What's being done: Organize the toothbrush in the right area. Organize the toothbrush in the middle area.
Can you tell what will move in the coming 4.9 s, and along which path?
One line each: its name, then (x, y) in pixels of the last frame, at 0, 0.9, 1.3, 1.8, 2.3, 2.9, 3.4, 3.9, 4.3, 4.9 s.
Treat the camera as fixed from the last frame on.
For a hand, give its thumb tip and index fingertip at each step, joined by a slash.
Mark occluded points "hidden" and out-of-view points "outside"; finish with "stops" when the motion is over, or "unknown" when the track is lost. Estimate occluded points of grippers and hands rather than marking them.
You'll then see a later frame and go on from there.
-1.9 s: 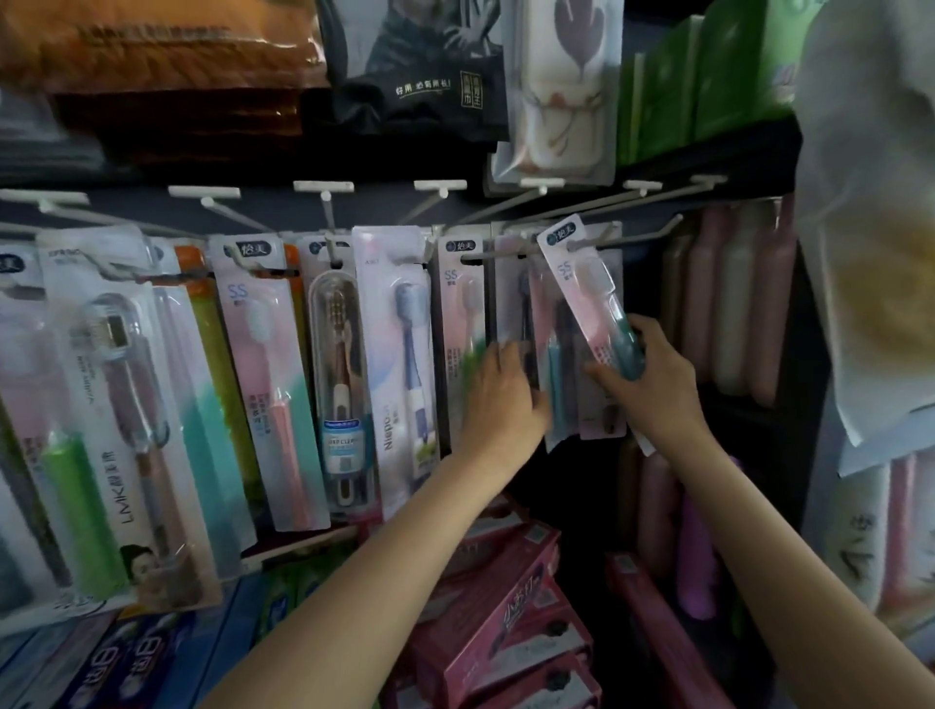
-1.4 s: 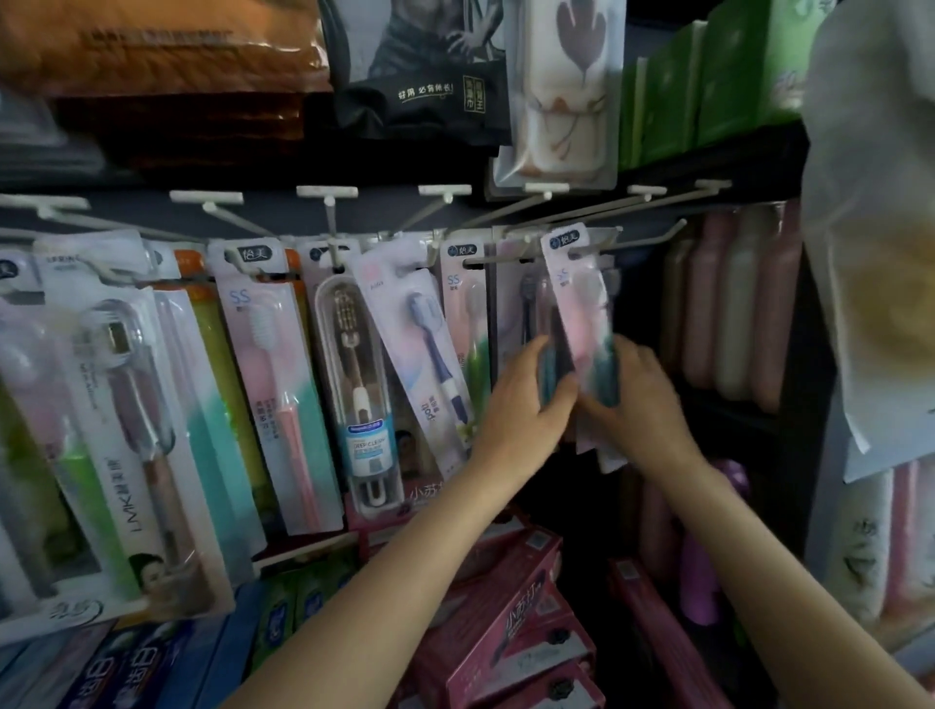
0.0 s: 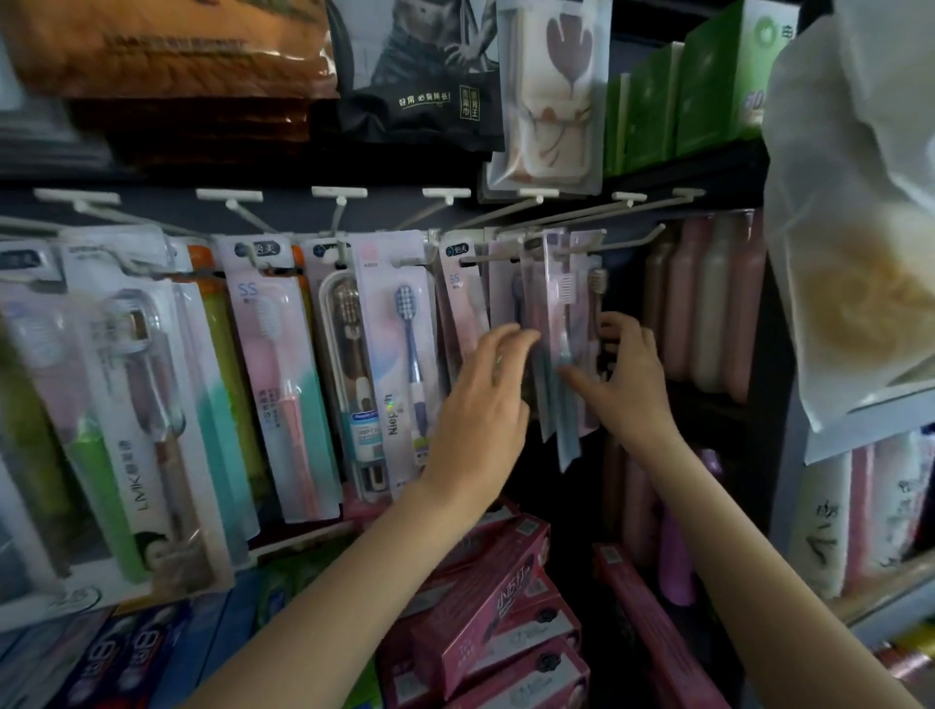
teal toothbrush in pink pack: (562, 344) (522, 344) (522, 344) (522, 344) (522, 344) (522, 344) (522, 344) (522, 344) (522, 344) hidden
blue toothbrush in lilac pack: (400, 355) (458, 343) (462, 332) (406, 370) (439, 362) (417, 336) (433, 375) stops
toothbrush in clear case with blue label: (355, 387) (387, 395) (346, 375) (334, 361) (332, 360) (347, 393) stops
left hand: (506, 390)/(529, 329) (392, 389)/(372, 388) (345, 395)/(335, 381) (330, 394)/(320, 382) (324, 397)/(319, 381) (288, 442)/(294, 387) outside outside/(9, 421) outside outside
right hand: (559, 367)/(597, 315) (461, 383)/(479, 356) (485, 376)/(508, 357) (438, 389)/(449, 378) (430, 361)/(450, 344) (357, 426)/(380, 376) (276, 390)/(314, 333) (348, 409)/(386, 361) outside outside

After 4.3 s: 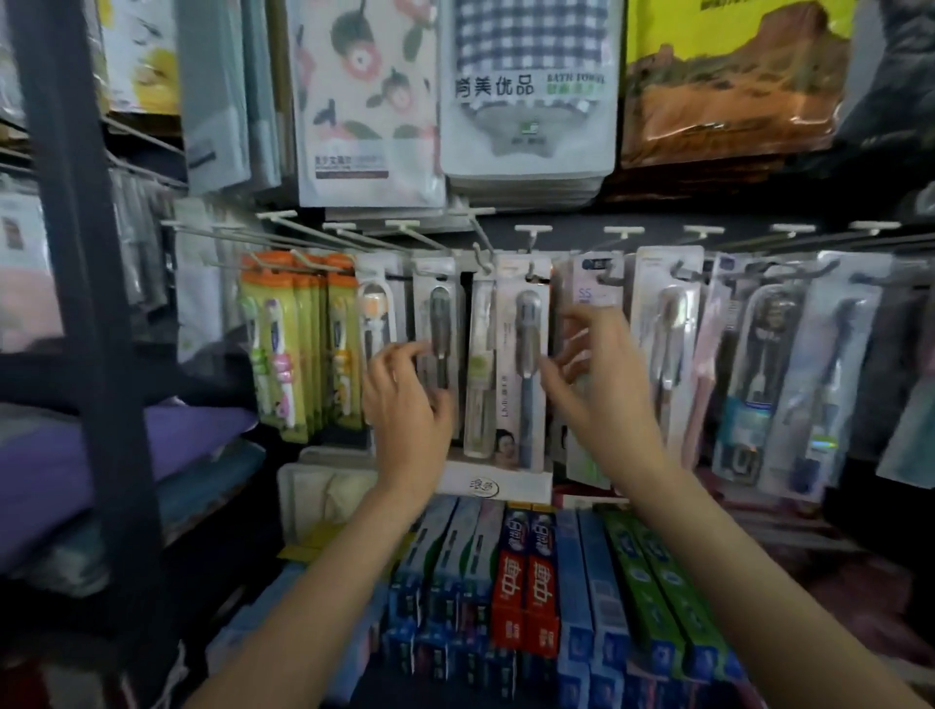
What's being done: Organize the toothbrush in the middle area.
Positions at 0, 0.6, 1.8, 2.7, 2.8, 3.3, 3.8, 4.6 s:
orange-bristled toothbrush in clear case: (375, 329) (367, 368) (468, 394) (498, 410) (500, 409) (509, 404) (467, 379) (467, 362)
gray toothbrush in white LMK pack: (437, 344) (437, 344) (437, 344) (439, 324) (439, 323) (450, 347) (391, 350) (393, 339)
left hand: (435, 388)/(423, 350) (362, 373)/(350, 354) (395, 358)/(356, 334) (460, 343)/(415, 296) (457, 343)/(410, 293) (474, 337)/(422, 307) (413, 354)/(372, 304) (415, 359)/(367, 310)
right hand: (538, 355)/(552, 310) (371, 376)/(384, 359) (452, 406)/(473, 387) (473, 415)/(505, 391) (474, 415)/(506, 391) (485, 409)/(509, 375) (444, 379)/(472, 312) (455, 360)/(466, 294)

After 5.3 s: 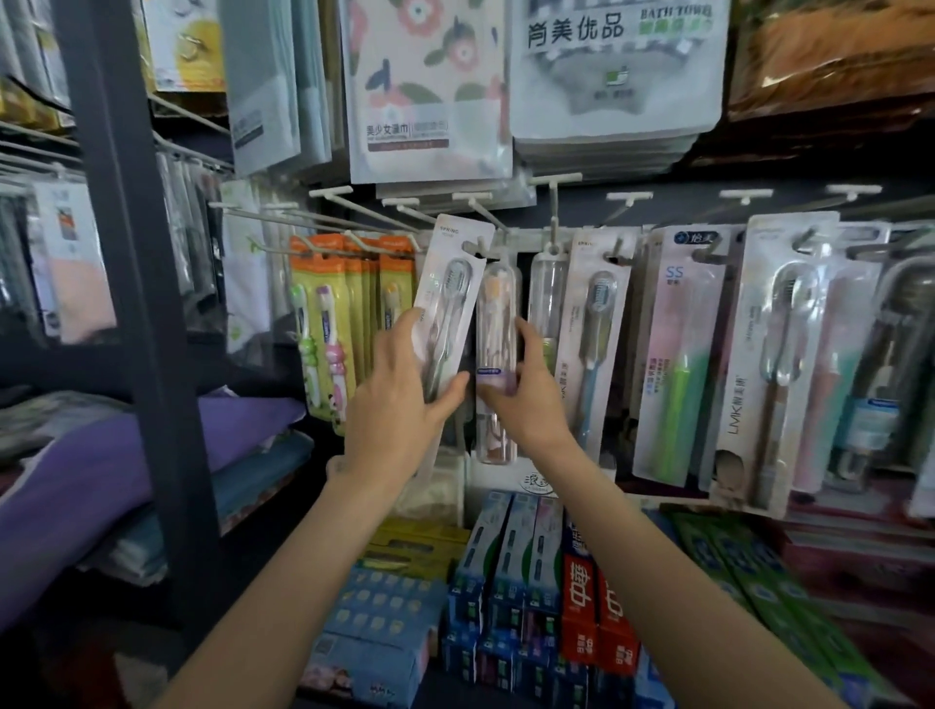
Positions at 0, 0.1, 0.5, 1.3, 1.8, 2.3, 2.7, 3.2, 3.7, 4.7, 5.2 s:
gray toothbrush in white LMK pack: (446, 329) (447, 330) (457, 346) (490, 351) (505, 392) (653, 363) (589, 352) (629, 358) (629, 358) (611, 355) (616, 349)
blue toothbrush in white LMK pack: (437, 332) (437, 332) (437, 332) (437, 332) (437, 332) (437, 332) (434, 330) (436, 333) (453, 347) (793, 415) (845, 400)
left hand: (466, 372)/(419, 313) (469, 380)/(420, 320) (486, 438)/(437, 344) (481, 392)/(435, 301) (497, 436)/(456, 347) (564, 411)/(536, 322) (448, 376)/(405, 346) (460, 403)/(427, 360) (411, 396)/(408, 368) (606, 338)/(592, 314) (639, 343)/(588, 305)
right hand: (478, 379)/(516, 313) (483, 388)/(510, 326) (474, 352)/(473, 283) (518, 344)/(488, 265) (515, 402)/(507, 322) (660, 337)/(649, 279) (602, 354)/(593, 330) (428, 339)/(450, 311) (454, 336)/(454, 300) (761, 353)/(753, 346) (814, 317)/(811, 327)

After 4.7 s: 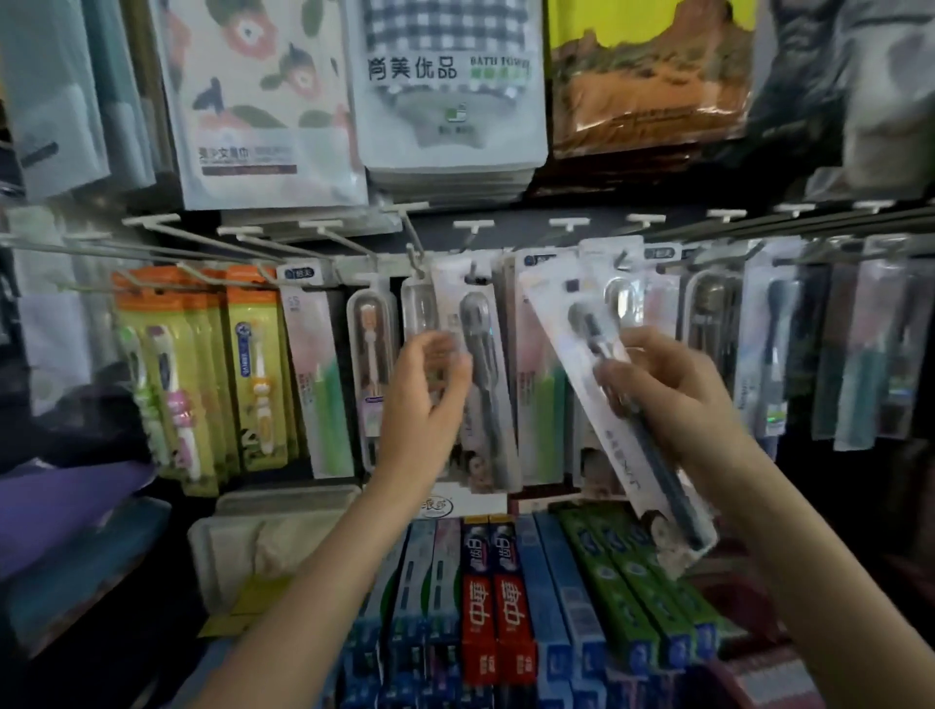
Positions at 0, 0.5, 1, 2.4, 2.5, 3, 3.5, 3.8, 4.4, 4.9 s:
gray toothbrush in white LMK pack: (478, 373) (483, 366) (487, 361) (431, 349) (431, 349) (431, 349) (431, 349) (431, 349) hidden hidden
blue toothbrush in white LMK pack: (621, 412) (681, 390) (718, 377) hidden hidden (644, 369) stops
green toothbrush in pink pack: (316, 368) (316, 368) (316, 368) (343, 354) (359, 337) (366, 332) (408, 369) (509, 359) (479, 384) (470, 370)
left hand: (470, 358)/(458, 334) (504, 358)/(455, 326) (489, 374)/(455, 332) (260, 463)/(248, 424) (273, 457)/(262, 419) (327, 432)/(320, 397) (288, 423)/(293, 391) (392, 388)/(395, 358) (463, 382)/(452, 321) (659, 355)/(633, 296)
right hand: (596, 359)/(589, 354) (635, 323)/(634, 332) (657, 317)/(660, 334) (359, 397)/(368, 343) (392, 369)/(392, 325) (389, 350)/(360, 290) (443, 409)/(410, 341) (522, 394)/(522, 333) (512, 413)/(524, 368) (772, 349)/(811, 317)

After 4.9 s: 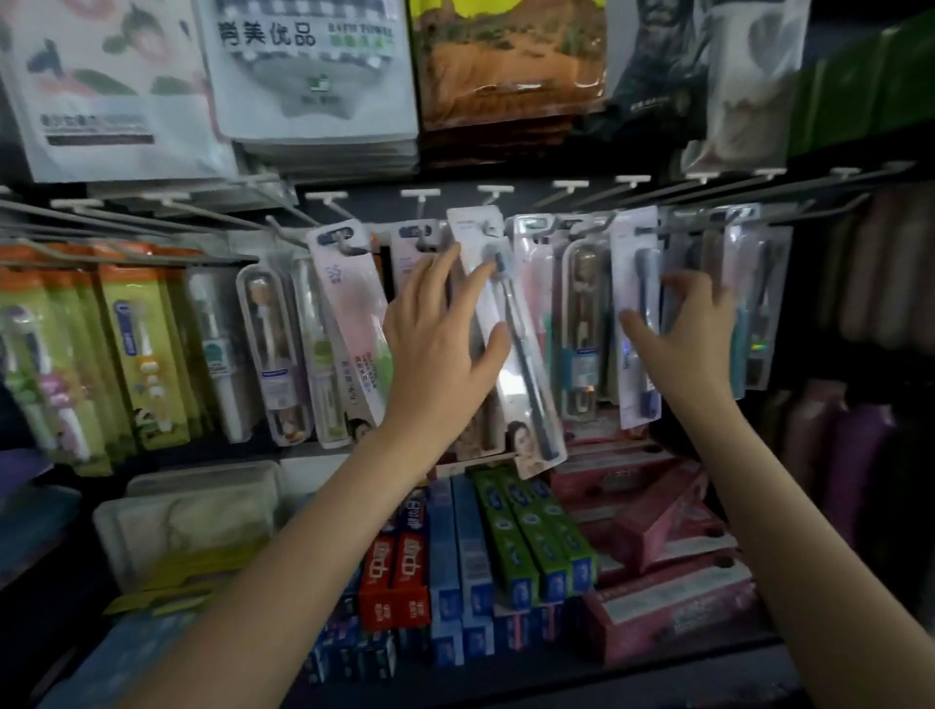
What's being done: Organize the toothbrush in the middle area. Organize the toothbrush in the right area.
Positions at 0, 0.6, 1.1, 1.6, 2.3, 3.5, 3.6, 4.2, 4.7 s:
blue toothbrush in lilac pack: (637, 314) (624, 319) (603, 285) (593, 279) (594, 278) hidden hidden hidden hidden
light blue toothbrush in slim tube: hidden hidden (630, 356) (668, 304) (675, 325) (163, 364) (181, 345) (199, 335) (189, 363)
left hand: (502, 318)/(488, 264) (608, 346)/(626, 287) (614, 347)/(605, 270) (583, 341)/(591, 267) (592, 343)/(593, 270) (140, 347)/(112, 318) (153, 327)/(124, 292) (188, 322)/(165, 269) (179, 329)/(167, 270)
right hand: (626, 311)/(662, 281) (642, 362)/(652, 330) (674, 372)/(667, 346) (658, 347)/(669, 303) (707, 360)/(686, 321) (178, 411)/(165, 353) (193, 389)/(186, 332) (186, 383)/(203, 327) (256, 351)/(243, 298)

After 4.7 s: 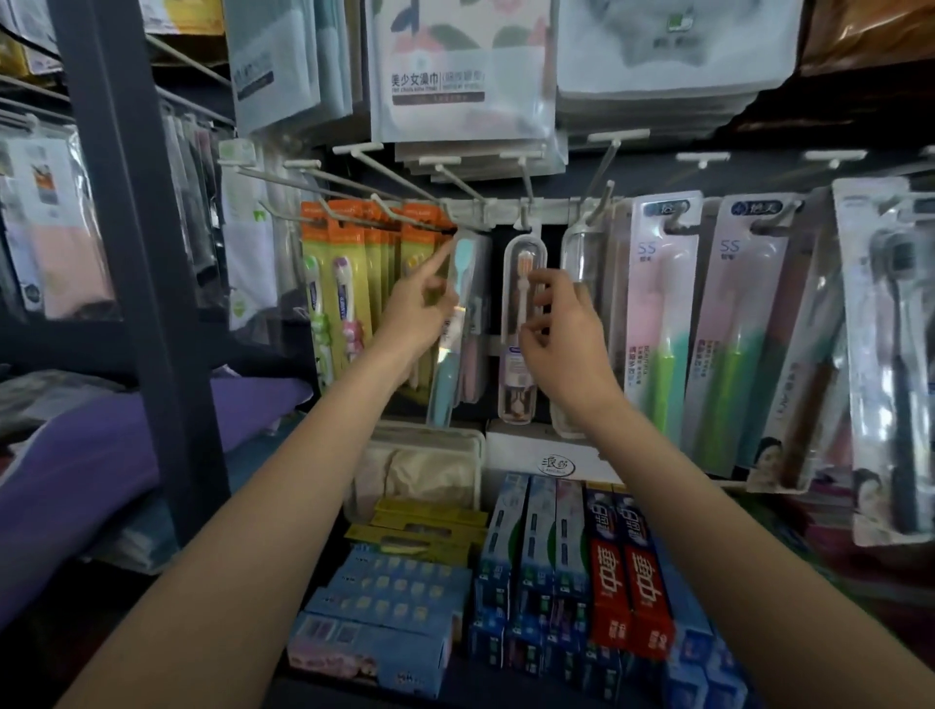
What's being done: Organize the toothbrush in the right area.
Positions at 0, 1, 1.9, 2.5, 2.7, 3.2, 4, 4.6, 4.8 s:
left hand: (456, 295)/(452, 234) outside outside outside outside outside outside outside outside
right hand: (530, 327)/(526, 270) outside outside outside outside outside outside outside outside

